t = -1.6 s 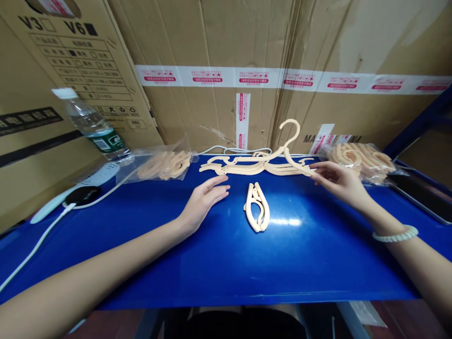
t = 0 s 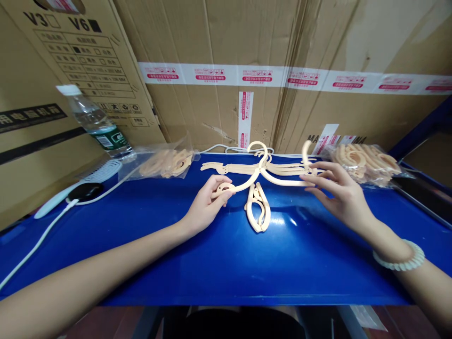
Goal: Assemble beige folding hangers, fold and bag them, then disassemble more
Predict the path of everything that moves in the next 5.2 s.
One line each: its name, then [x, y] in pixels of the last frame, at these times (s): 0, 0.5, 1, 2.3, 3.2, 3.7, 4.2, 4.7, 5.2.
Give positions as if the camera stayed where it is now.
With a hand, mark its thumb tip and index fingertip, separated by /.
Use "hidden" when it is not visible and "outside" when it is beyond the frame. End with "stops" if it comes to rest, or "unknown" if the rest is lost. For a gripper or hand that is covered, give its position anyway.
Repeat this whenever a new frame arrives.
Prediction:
beige folding hanger: [258, 208] [258, 208] [258, 208] [258, 208] [258, 208] [259, 205] [253, 201] [250, 198] [250, 198]
beige folding hanger: [260, 169] [264, 188] [267, 223] [269, 206] [269, 205] [292, 206] [276, 203] [273, 199] [272, 198]
left hand: [234, 191]/[232, 184] [235, 188]/[228, 182] [244, 197]/[230, 185] [249, 229]/[262, 216] [253, 240]/[268, 197] [252, 240]/[267, 223] [254, 251]/[264, 226] [249, 235]/[258, 219] [247, 228]/[255, 215]
right hand: [310, 185]/[300, 180] [312, 181]/[306, 176] [297, 194]/[302, 194] [287, 221]/[272, 201] [289, 222]/[272, 200] [300, 223]/[282, 192] [282, 221]/[271, 194] [282, 223]/[269, 198] [281, 219]/[267, 198]

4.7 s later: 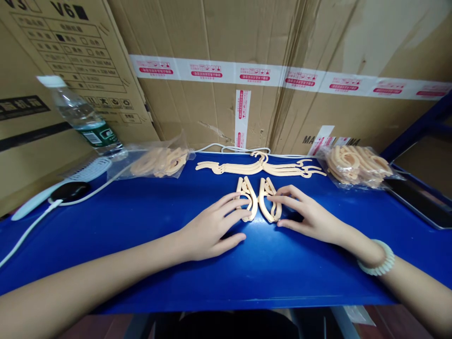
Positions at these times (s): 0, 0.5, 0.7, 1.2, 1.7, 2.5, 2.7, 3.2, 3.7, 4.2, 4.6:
beige folding hanger: [262, 167] [262, 167] [262, 167] [262, 167] [262, 168] [264, 168] [265, 168] [267, 170] [267, 169] [284, 145] [264, 166]
left hand: [245, 237]/[254, 220] [242, 230]/[251, 216] [234, 205]/[241, 195] [230, 196]/[232, 193] [229, 197]/[230, 185] [228, 198]/[231, 187] [229, 199]/[232, 187] [229, 199]/[232, 188] [229, 198]/[231, 187] [226, 187]/[223, 171] [232, 197]/[228, 166]
right hand: [278, 224]/[265, 199] [277, 220]/[263, 199] [287, 206]/[276, 187] [301, 189]/[296, 172] [297, 189]/[293, 173] [301, 183]/[293, 178] [301, 183]/[293, 179] [300, 183]/[294, 182] [299, 182]/[299, 183] [312, 176]/[313, 171] [305, 187]/[301, 183]

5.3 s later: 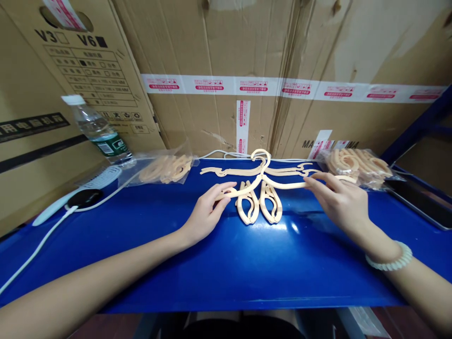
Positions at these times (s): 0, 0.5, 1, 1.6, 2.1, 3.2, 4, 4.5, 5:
beige folding hanger: [247, 203] [247, 203] [247, 203] [247, 203] [247, 203] [246, 197] [242, 198] [238, 197] [237, 195]
beige folding hanger: [270, 202] [270, 202] [270, 202] [270, 202] [270, 202] [270, 202] [265, 202] [260, 198] [260, 198]
beige folding hanger: [262, 176] [262, 171] [267, 220] [257, 210] [262, 198] [293, 202] [286, 203] [281, 198] [280, 198]
left hand: [230, 195]/[236, 184] [232, 194]/[234, 181] [241, 201]/[236, 180] [244, 205]/[231, 191] [251, 222]/[255, 195] [253, 260]/[269, 227] [256, 266]/[268, 225] [253, 255]/[263, 226] [247, 238]/[252, 221]
right hand: [311, 185]/[304, 180] [302, 187]/[299, 176] [297, 190]/[299, 177] [278, 225]/[262, 208] [283, 223]/[267, 202] [300, 227]/[284, 198] [293, 225]/[280, 201] [290, 220]/[278, 195] [290, 214]/[278, 203]

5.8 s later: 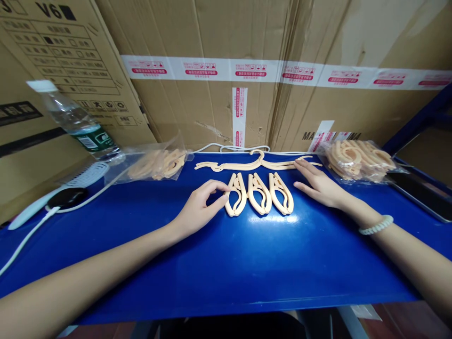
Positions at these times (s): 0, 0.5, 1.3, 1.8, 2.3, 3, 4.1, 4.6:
beige folding hanger: [261, 162] [264, 164] [267, 164] [276, 147] [269, 155] [258, 172] [263, 219] [257, 214]
left hand: [229, 195]/[231, 192] [228, 196]/[230, 193] [227, 195]/[230, 193] [224, 188]/[226, 184] [224, 186]/[210, 157] [229, 193]/[232, 179] [240, 198]/[228, 179] [244, 206]/[235, 209]
right hand: [294, 184]/[290, 165] [298, 179]/[292, 171] [299, 179]/[299, 179] [306, 172]/[309, 172] [312, 176]/[306, 171] [308, 184]/[298, 181] [295, 186]/[299, 180] [277, 220]/[264, 217]

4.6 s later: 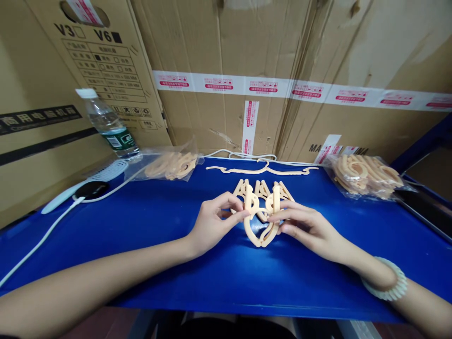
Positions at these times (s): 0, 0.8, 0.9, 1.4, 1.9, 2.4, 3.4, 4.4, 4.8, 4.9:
beige folding hanger: [262, 218] [268, 204] [268, 209] [305, 193] [312, 204] [303, 203] [298, 198] stops
left hand: [249, 211]/[241, 213] [256, 230]/[264, 202] [257, 235]/[267, 204] [245, 221]/[253, 190] [248, 237]/[260, 209] [251, 251]/[260, 219] [249, 238]/[255, 208] [232, 197]/[234, 191] [232, 196]/[235, 189] [231, 195]/[235, 188]
right hand: [281, 227]/[268, 223] [285, 222]/[271, 211] [284, 225]/[269, 213] [315, 203]/[301, 185] [318, 222]/[302, 192] [310, 224]/[295, 194] [302, 219]/[292, 189] [310, 195]/[300, 194] [313, 189]/[306, 186] [312, 187]/[307, 183]

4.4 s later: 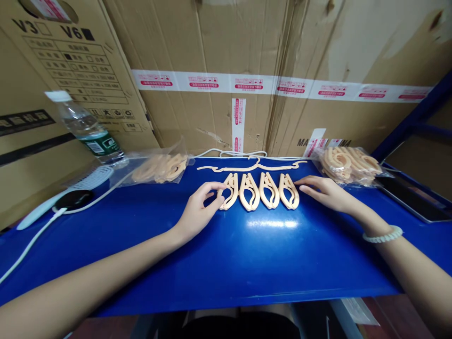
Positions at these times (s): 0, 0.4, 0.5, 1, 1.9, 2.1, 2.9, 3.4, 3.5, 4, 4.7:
beige folding hanger: [258, 165] [258, 165] [258, 165] [258, 166] [281, 149] [270, 155] [255, 176] [249, 169] [249, 170] [252, 177] [249, 214]
left hand: [224, 195]/[226, 189] [224, 194]/[227, 186] [223, 193]/[227, 185] [223, 192]/[226, 184] [216, 180]/[218, 181] [210, 177]/[207, 173] [229, 197]/[233, 187] [226, 194]/[229, 185] [227, 194]/[230, 186] [226, 193]/[220, 181] [239, 204]/[231, 193]
right hand: [299, 187]/[291, 186] [302, 181]/[296, 178] [301, 179]/[296, 176] [287, 168]/[281, 167] [311, 176]/[316, 173] [304, 180]/[303, 175] [306, 182]/[295, 181] [299, 181]/[298, 159] [297, 182]/[297, 160] [298, 180]/[289, 171] [263, 213]/[263, 213]

